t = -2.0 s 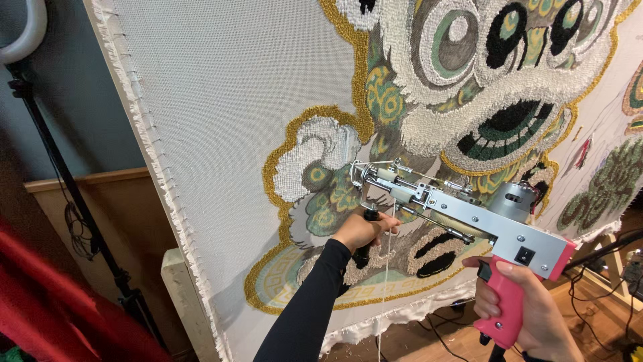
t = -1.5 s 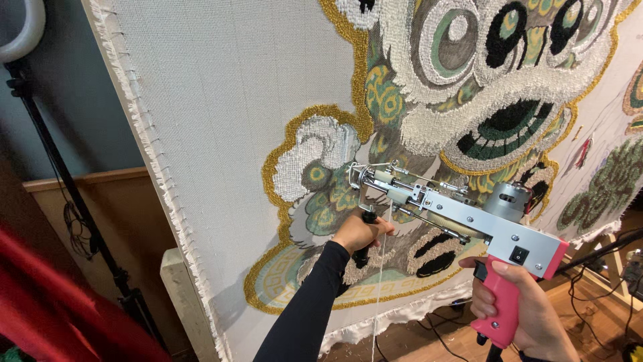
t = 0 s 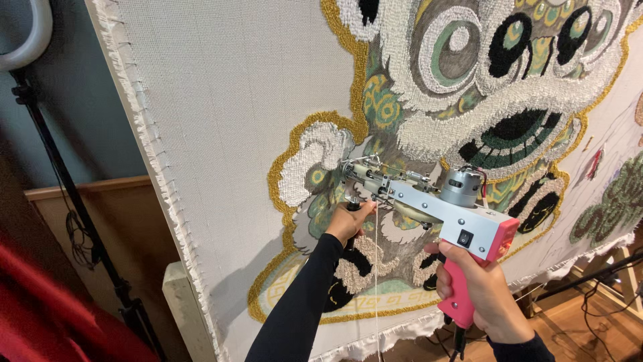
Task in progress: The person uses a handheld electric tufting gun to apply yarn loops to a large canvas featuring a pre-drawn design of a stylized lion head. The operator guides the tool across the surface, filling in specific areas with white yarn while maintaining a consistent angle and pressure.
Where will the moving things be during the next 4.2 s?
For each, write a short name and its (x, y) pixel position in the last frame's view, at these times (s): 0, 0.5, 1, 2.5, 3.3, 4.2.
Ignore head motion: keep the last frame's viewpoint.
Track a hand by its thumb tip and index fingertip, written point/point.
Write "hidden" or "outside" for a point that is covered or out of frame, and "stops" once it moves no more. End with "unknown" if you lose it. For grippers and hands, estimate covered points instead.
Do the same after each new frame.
pink and silver tufting gun: (440, 210) (440, 208) (443, 197) (442, 180) (438, 174) (422, 172)
left hand: (374, 202)/(375, 213) (372, 195)/(373, 209) (371, 186)/(371, 202) (369, 170)/(368, 181) (368, 164)/(364, 174) (366, 162)/(365, 169)
right hand: (446, 248)/(431, 251) (444, 243)/(434, 250) (444, 231)/(436, 240) (446, 219)/(435, 228) (440, 215)/(450, 203) (441, 219)/(448, 206)

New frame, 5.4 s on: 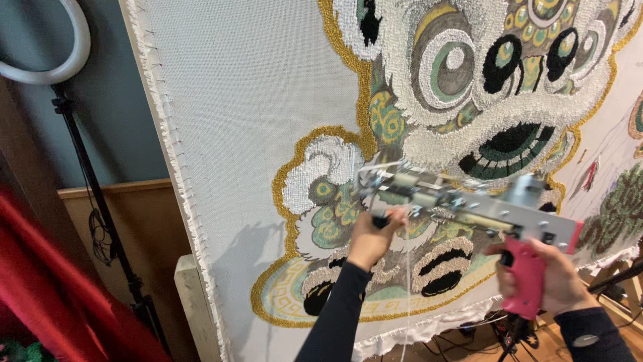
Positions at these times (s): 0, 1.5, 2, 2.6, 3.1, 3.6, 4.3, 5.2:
pink and silver tufting gun: (480, 211) (412, 254) (454, 261) (474, 252) (478, 252) (486, 250) (492, 250) (494, 233)
left hand: (403, 216)/(405, 216) (355, 280)/(354, 282) (384, 261)/(378, 268) (392, 273)/(392, 280) (399, 269)/(401, 272) (398, 268)/(408, 267) (404, 276)/(410, 278) (409, 222)/(394, 233)
right hand: (535, 241)/(487, 252) (493, 223)/(461, 233) (493, 285)/(481, 296) (514, 281)/(505, 290) (516, 280)/(505, 288) (527, 279)/(515, 287) (535, 279)/(522, 286) (511, 273)/(500, 278)

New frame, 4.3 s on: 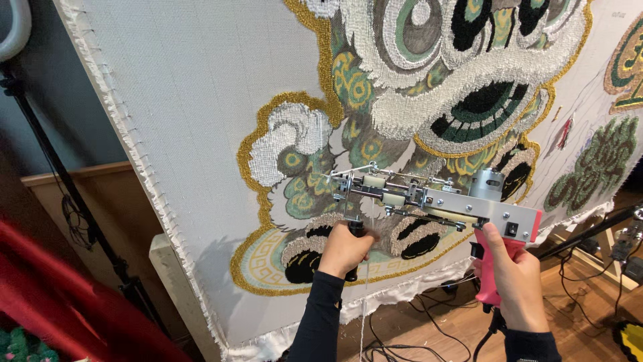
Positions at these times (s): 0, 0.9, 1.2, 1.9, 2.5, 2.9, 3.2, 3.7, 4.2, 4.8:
pink and silver tufting gun: (453, 205) (454, 188) (448, 191) (443, 188) (431, 183) (406, 178) (400, 183) (397, 180) (400, 172) (404, 163)
left hand: (372, 236)/(378, 238) (377, 185)/(364, 197) (373, 190)/(364, 205) (369, 188)/(361, 206) (360, 184)/(350, 202) (343, 186)/(327, 204) (335, 181)/(326, 195) (333, 178)/(326, 195) (333, 171)/(327, 185) (332, 164)/(325, 178)
right hand: (491, 229)/(482, 238) (467, 224)/(459, 230) (462, 226)/(454, 232) (457, 223)/(449, 229) (440, 216)/(435, 222) (406, 212)/(410, 215) (395, 217)/(400, 222) (393, 214)/(395, 220) (396, 206)/(395, 215) (397, 195)/(396, 205)

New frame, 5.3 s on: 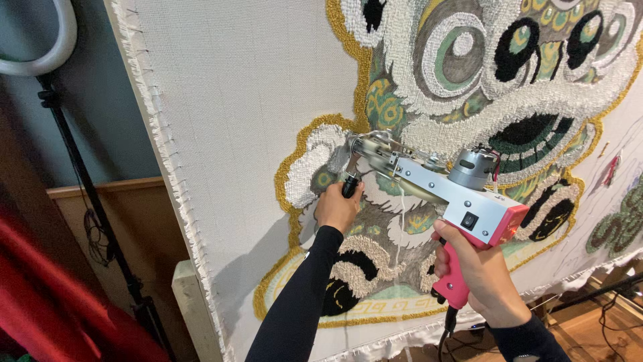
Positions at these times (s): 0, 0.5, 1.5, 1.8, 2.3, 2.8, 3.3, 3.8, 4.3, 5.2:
pink and silver tufting gun: (444, 191) (448, 187) (505, 201) (516, 199) (542, 205) (503, 207) (500, 207) (495, 205) (486, 201) (456, 212)
left hand: (361, 185)/(354, 204) (365, 181)/(357, 199) (419, 202)/(422, 202) (421, 198)/(423, 189) (435, 205)/(434, 203) (422, 224)/(414, 228) (417, 227)/(407, 231) (414, 222)/(414, 230) (408, 221)/(408, 229) (386, 213)/(387, 214)
right hand: (439, 227)/(437, 237) (442, 226)/(439, 234) (531, 245)/(501, 247) (541, 243)/(508, 245) (574, 252)/(532, 256) (530, 248)/(504, 257) (529, 249)/(499, 259) (522, 247)/(495, 259) (509, 241)/(488, 254) (452, 249)/(445, 254)

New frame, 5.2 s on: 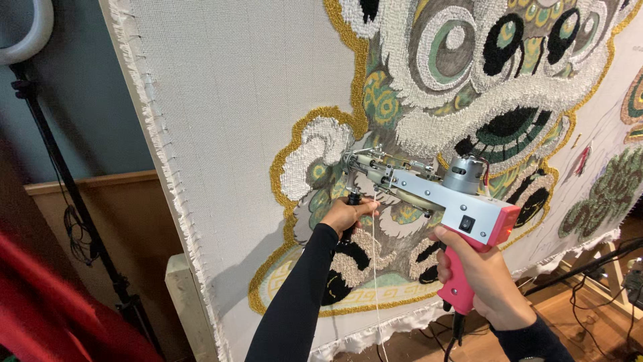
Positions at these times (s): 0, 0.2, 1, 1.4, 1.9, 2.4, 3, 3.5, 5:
pink and silver tufting gun: (441, 199) (442, 200) (437, 198) (433, 191) (434, 187) (438, 180) (440, 174) (444, 177) (480, 206)
left hand: (374, 204)/(375, 205) (372, 205)/(374, 210) (366, 196)/(369, 196) (362, 189)/(367, 185) (361, 184)/(367, 180) (361, 180)/(366, 176) (362, 173)/(368, 170) (370, 177)/(370, 170) (400, 218)/(399, 222)
right hand: (440, 233)/(433, 239) (441, 234)/(434, 241) (432, 229)/(429, 241) (426, 223)/(425, 233) (427, 218)/(425, 227) (431, 213)/(429, 222) (433, 207)/(430, 218) (440, 211)/(431, 217) (502, 245)/(478, 255)

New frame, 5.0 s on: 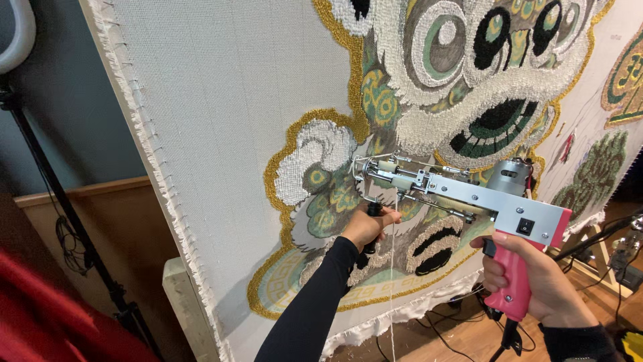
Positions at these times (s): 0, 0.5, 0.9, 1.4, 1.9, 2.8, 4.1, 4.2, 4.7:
pink and silver tufting gun: (475, 198) (465, 190) (456, 186) (440, 186) (437, 187) (432, 187) (431, 181) stops
left hand: (397, 214)/(396, 218) (389, 213)/(388, 216) (387, 213)/(381, 215) (377, 197)/(377, 202) (376, 199)/(373, 205) (365, 184)/(369, 183) (360, 180)/(363, 181) (359, 179)/(363, 180) (359, 173)/(364, 172)
right hand: (499, 235)/(476, 247) (487, 226)/(465, 237) (474, 221)/(456, 232) (445, 218)/(436, 228) (441, 218)/(431, 228) (432, 217)/(429, 228) (430, 216)/(423, 222) (430, 213)/(426, 222) (430, 210)/(426, 220)

